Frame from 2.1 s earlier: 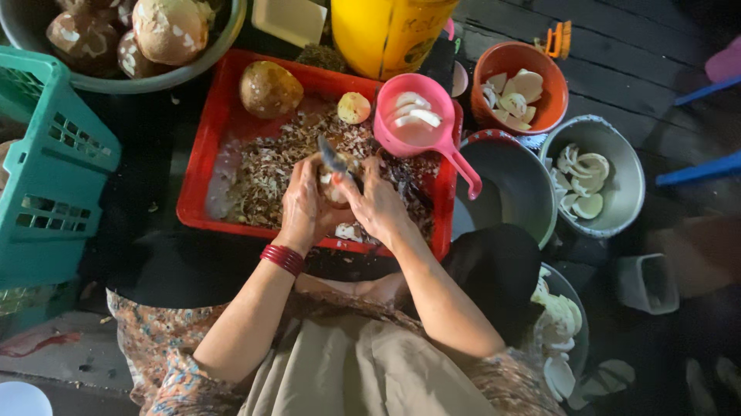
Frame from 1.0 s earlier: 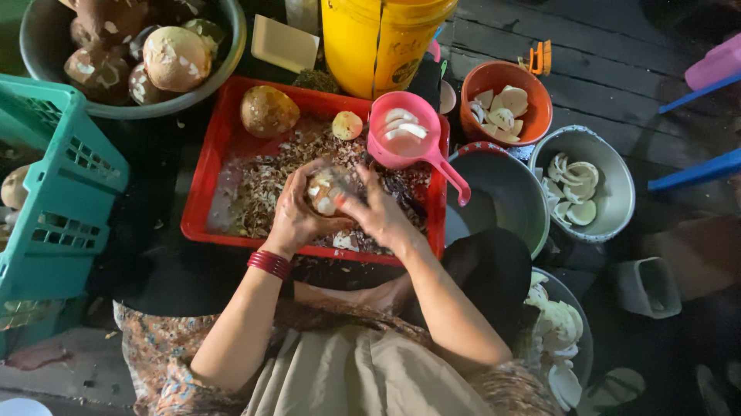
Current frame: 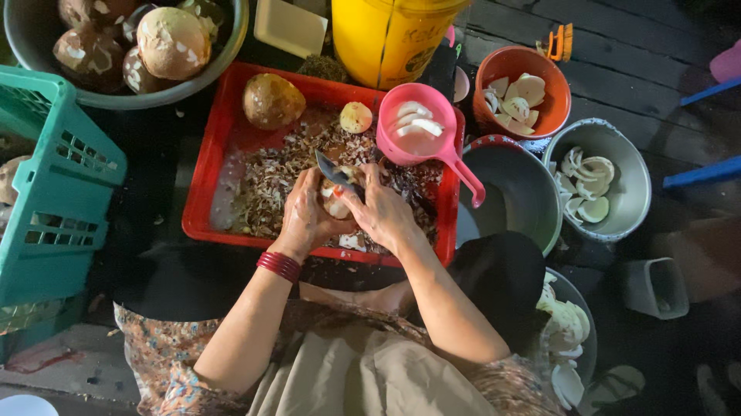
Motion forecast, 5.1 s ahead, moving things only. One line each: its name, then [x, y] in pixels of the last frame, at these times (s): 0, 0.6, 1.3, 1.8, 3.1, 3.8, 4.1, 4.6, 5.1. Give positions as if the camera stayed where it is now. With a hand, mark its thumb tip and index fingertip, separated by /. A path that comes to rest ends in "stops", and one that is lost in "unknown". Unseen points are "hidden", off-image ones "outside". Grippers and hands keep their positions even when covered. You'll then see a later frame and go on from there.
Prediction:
paring knife: [332, 171] [333, 188] [331, 190] [356, 176] [392, 233] [392, 237] [391, 242] [342, 170] [390, 243]
left hand: [354, 220]/[331, 169] [354, 221]/[329, 167] [351, 214]/[326, 164] [357, 219]/[328, 164] [358, 224]/[338, 168] [351, 221]/[342, 170] [353, 222]/[319, 155] [355, 216]/[325, 160] [346, 231]/[314, 164]
right hand: [339, 187]/[363, 166] [338, 202]/[370, 167] [335, 207]/[370, 164] [353, 192]/[361, 178] [365, 164]/[360, 173] [382, 164]/[366, 169] [359, 177]/[352, 172] [344, 195]/[355, 162] [365, 175]/[351, 182]

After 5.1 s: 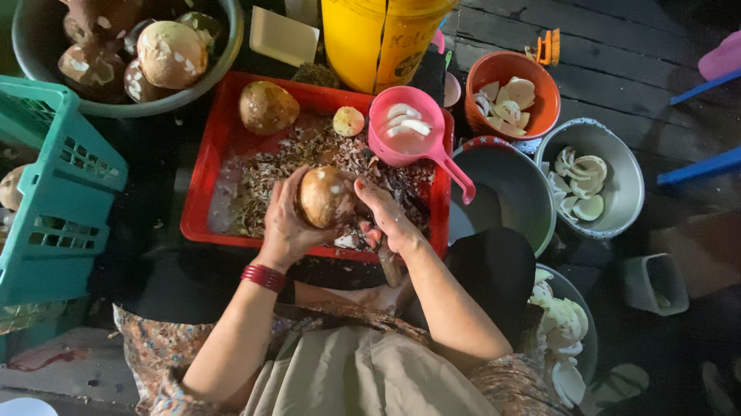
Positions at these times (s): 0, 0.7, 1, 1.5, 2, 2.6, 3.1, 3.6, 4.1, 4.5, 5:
brown shelled coconut: [326, 196] [327, 198] [323, 196] [331, 198] [331, 196] [327, 196] [323, 191] [327, 195] [327, 185] [326, 181] [321, 188]
paring knife: [383, 245] [388, 243] [353, 183] [332, 187] [328, 190] [391, 243] [352, 181] [328, 175] [318, 198] [321, 186] [363, 165]
left hand: [340, 234]/[307, 170] [338, 233]/[309, 163] [340, 229]/[303, 173] [347, 229]/[319, 170] [347, 225]/[318, 171] [344, 230]/[307, 169] [336, 223]/[313, 162] [343, 224]/[319, 166] [339, 212]/[318, 161] [340, 204]/[314, 158] [329, 220]/[309, 160]
right hand: [357, 179]/[345, 187] [359, 187]/[358, 179] [350, 197]/[356, 177] [339, 202]/[366, 180] [337, 208]/[365, 183] [360, 180]/[355, 184] [348, 191]/[353, 179] [332, 192]/[351, 171] [325, 218]/[350, 164] [321, 203]/[353, 162] [364, 185]/[374, 156]

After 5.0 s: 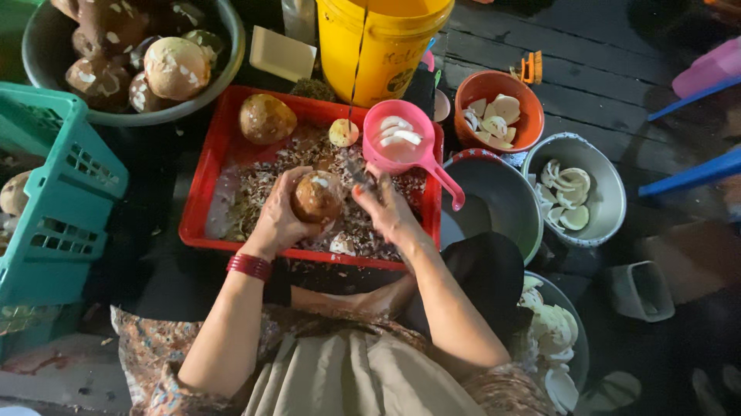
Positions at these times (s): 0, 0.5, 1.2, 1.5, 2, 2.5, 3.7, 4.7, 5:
paring knife: [358, 176] [320, 187] [338, 173] [318, 199] [324, 197] [382, 254] [321, 198] [326, 181] [352, 184]
left hand: [324, 229]/[307, 170] [333, 228]/[311, 175] [339, 227]/[308, 175] [339, 228]/[311, 176] [342, 228]/[314, 178] [334, 227]/[316, 174] [342, 230]/[319, 177] [343, 226]/[317, 176] [338, 231]/[313, 168]
right hand: [358, 194]/[368, 167] [321, 203]/[341, 176] [340, 186]/[349, 172] [325, 215]/[350, 173] [326, 212]/[350, 178] [357, 180]/[360, 175] [324, 209]/[356, 176] [329, 199]/[345, 187] [347, 194]/[349, 185]

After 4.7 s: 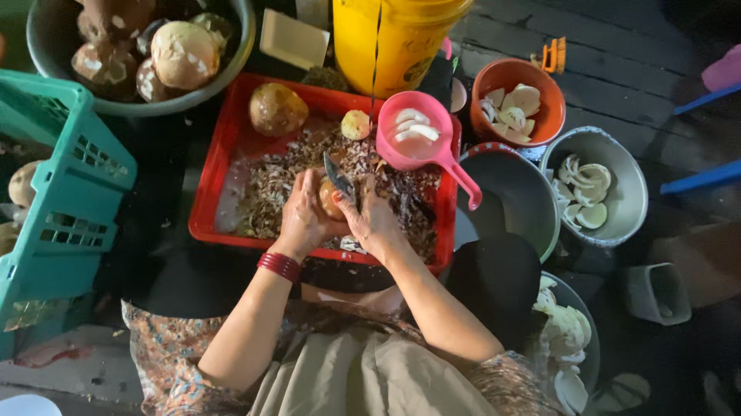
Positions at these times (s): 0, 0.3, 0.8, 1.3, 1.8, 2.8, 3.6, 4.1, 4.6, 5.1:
paring knife: [337, 177] [364, 181] [332, 183] [321, 208] [318, 183] [343, 182] [336, 190] [405, 253] [346, 169] [332, 199]
left hand: [354, 224]/[328, 172] [349, 229]/[325, 164] [350, 220]/[323, 172] [345, 217]/[320, 167] [341, 198]/[318, 162] [352, 220]/[318, 159] [354, 222]/[323, 167] [357, 226]/[312, 164] [358, 223]/[321, 167] [356, 216]/[325, 164]
right hand: [341, 196]/[356, 183] [359, 191]/[361, 181] [336, 204]/[361, 173] [325, 221]/[363, 169] [323, 196]/[361, 163] [346, 195]/[364, 173] [342, 203]/[369, 172] [372, 182]/[368, 185] [348, 183]/[371, 178] [333, 213]/[360, 164]

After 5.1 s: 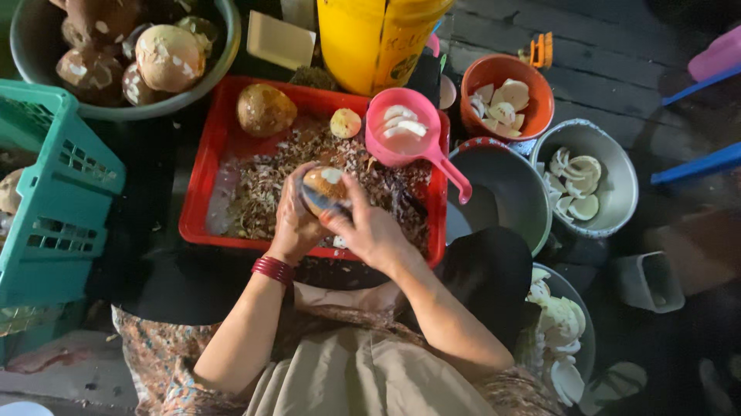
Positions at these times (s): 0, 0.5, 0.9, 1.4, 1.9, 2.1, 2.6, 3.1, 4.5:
paring knife: [321, 200] [325, 183] [314, 196] [346, 170] [336, 175] [326, 194] [328, 191] [329, 183] [341, 167]
right hand: [322, 215]/[348, 164] [332, 203]/[351, 178] [321, 210]/[350, 175] [348, 182]/[351, 180] [338, 193]/[367, 175] [332, 210]/[358, 177] [331, 203]/[354, 173] [333, 196]/[353, 173] [340, 175]/[349, 178]

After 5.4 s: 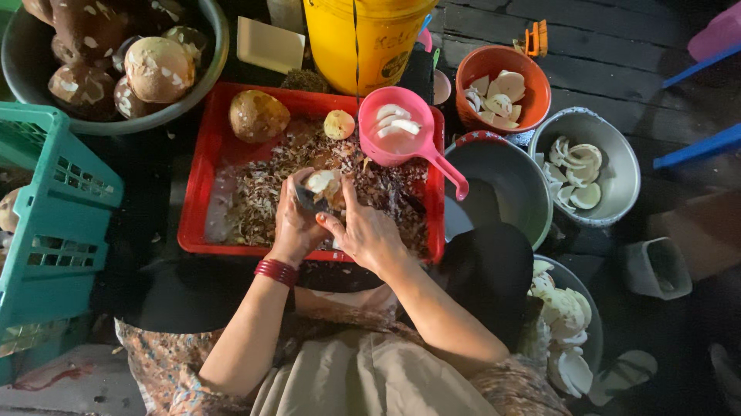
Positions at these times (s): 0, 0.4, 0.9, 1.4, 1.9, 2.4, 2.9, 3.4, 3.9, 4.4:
paring knife: [309, 201] [346, 173] [308, 180] [324, 198] [330, 192] [323, 188] [324, 184] [328, 183] [387, 244] [322, 195]
left hand: [338, 213]/[310, 169] [346, 215]/[306, 170] [342, 205]/[306, 173] [346, 221]/[306, 172] [345, 220]/[306, 174] [352, 220]/[311, 174] [348, 217]/[308, 171] [347, 218]/[310, 173] [346, 219]/[304, 170] [342, 213]/[313, 162]
right hand: [321, 216]/[352, 171] [338, 176]/[365, 167] [322, 195]/[349, 174] [335, 216]/[358, 180] [332, 202]/[343, 179] [329, 197]/[361, 172] [328, 198]/[350, 171] [339, 204]/[354, 185] [360, 170]/[350, 182] [324, 211]/[356, 172]

